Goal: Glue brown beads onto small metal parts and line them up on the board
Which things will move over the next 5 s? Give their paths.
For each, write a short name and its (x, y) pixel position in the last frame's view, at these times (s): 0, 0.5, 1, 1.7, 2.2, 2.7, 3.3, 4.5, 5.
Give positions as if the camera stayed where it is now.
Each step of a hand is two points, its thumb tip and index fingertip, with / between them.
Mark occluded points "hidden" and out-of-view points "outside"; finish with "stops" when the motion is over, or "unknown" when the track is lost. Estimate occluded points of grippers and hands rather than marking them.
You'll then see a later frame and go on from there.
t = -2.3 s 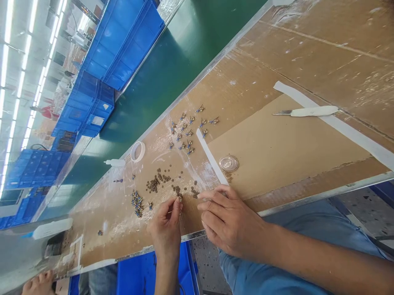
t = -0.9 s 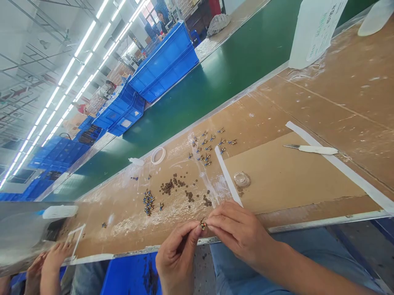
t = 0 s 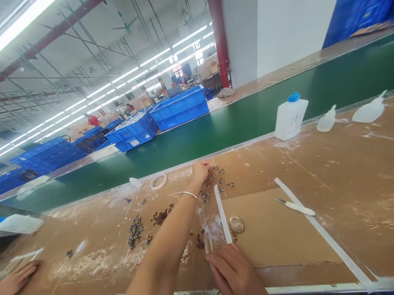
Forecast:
small metal part: hidden hidden hidden (216, 216) (234, 215) (230, 216) (187, 237) (188, 237) (192, 232)
left hand: (211, 162)/(209, 161) (139, 217)/(136, 215) (147, 207)/(146, 207) (217, 219)/(215, 216) (232, 215)/(236, 218) (228, 217)/(231, 219) (184, 238)/(186, 237) (184, 237)/(188, 235) (189, 233)/(191, 233)
right hand: (217, 259)/(207, 259) (215, 278)/(204, 270) (215, 271)/(204, 265) (214, 262)/(213, 268) (214, 262)/(216, 267) (217, 260)/(217, 267) (217, 264)/(209, 264) (202, 258)/(200, 261) (209, 267)/(205, 262)

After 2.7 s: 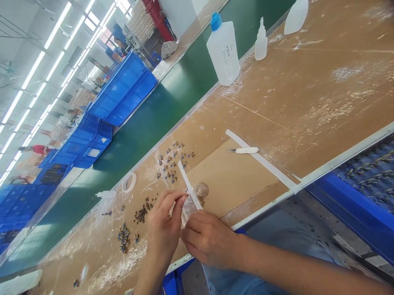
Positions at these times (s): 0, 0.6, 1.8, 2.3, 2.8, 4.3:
small metal part: (187, 193) (164, 226) (168, 224) (170, 218) (169, 218) (202, 154)
left hand: (182, 197)/(186, 196) (159, 230)/(163, 227) (160, 228)/(165, 223) (164, 222)/(168, 219) (164, 220)/(169, 219) (182, 159)/(186, 159)
right hand: (184, 237)/(188, 241) (184, 241)/(179, 244) (176, 240)/(175, 242) (183, 244)/(179, 241) (182, 242)/(181, 242) (183, 238)/(177, 243)

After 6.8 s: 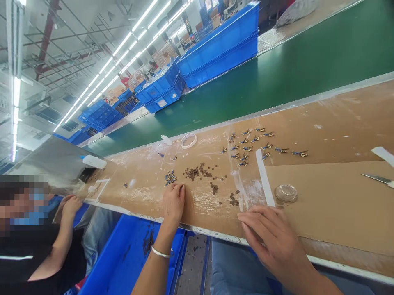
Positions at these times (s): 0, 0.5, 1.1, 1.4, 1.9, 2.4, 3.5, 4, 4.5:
small metal part: hidden (250, 192) (259, 181) (261, 182) (209, 196) (213, 199) (214, 199) (225, 200) (239, 224)
left hand: (182, 187)/(185, 185) (259, 194)/(265, 194) (283, 181)/(284, 185) (285, 182)/(288, 186) (219, 198)/(215, 197) (216, 200)/(217, 200) (220, 199)/(222, 201) (232, 202)/(231, 201) (238, 235)/(250, 235)
right hand: (248, 221)/(238, 220) (248, 219)/(242, 222) (253, 219)/(251, 222) (255, 219)/(252, 221) (253, 222)/(246, 222) (249, 222)/(242, 220) (252, 221)/(244, 218) (257, 218)/(249, 217) (252, 225)/(245, 225)

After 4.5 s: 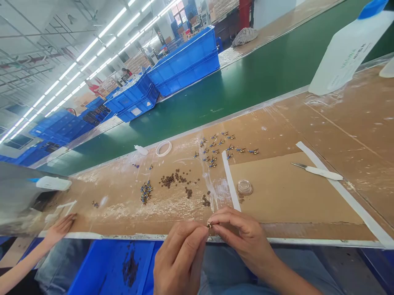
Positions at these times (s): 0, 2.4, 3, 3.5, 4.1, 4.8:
small metal part: (209, 225) (192, 147) stops
small metal part: hidden hidden (219, 185) (231, 181) (245, 179) (223, 185)
left hand: (201, 236)/(209, 234) (150, 176)/(148, 174) (220, 183)/(217, 180) (232, 183)/(226, 179) (243, 180)/(244, 182) (222, 186)/(220, 186)
right hand: (214, 224)/(208, 226) (213, 228)/(203, 224) (215, 222)/(212, 227) (215, 223)/(215, 227) (215, 222)/(216, 225) (219, 224)/(218, 228)

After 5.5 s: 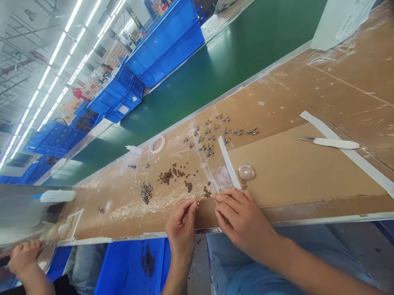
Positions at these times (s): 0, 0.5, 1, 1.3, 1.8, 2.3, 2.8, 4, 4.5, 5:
small metal part: (198, 202) (199, 206) (206, 198) (208, 196) (209, 195) (209, 194) (207, 206) (202, 226) (205, 229) (206, 226)
left hand: (196, 205)/(197, 202) (195, 209)/(198, 208) (201, 200)/(208, 201) (203, 199)/(209, 200) (203, 198)/(209, 200) (204, 197)/(209, 199) (202, 208)/(206, 206) (195, 250)/(206, 241) (199, 244)/(206, 237) (202, 232)/(202, 231)
right hand: (219, 209)/(217, 214) (215, 215)/(215, 220) (219, 211)/(219, 217) (219, 212)/(215, 212) (218, 212)/(218, 213) (219, 211)/(217, 211) (219, 206)/(212, 208) (213, 222)/(204, 226) (213, 224)/(205, 227) (213, 226)/(207, 229)

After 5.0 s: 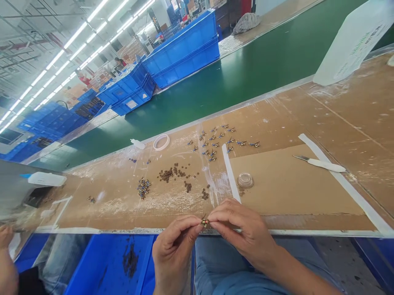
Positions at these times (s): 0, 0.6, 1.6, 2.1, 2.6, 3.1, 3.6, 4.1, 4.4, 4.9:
small metal part: (205, 222) (198, 198) (240, 133) stops
small metal part: hidden hidden hidden hidden hidden hidden (199, 185) (223, 179) (233, 173) (237, 170)
left hand: (201, 227)/(201, 226) (197, 196)/(196, 194) (169, 171)/(173, 173) (138, 189)/(140, 188) (151, 180)/(147, 176) (151, 181)/(152, 180) (198, 184)/(196, 182) (227, 183)/(220, 176) (234, 178)/(230, 172) (238, 173)/(232, 171)
right hand: (212, 222)/(207, 224) (219, 217)/(213, 220) (222, 216)/(214, 216) unknown

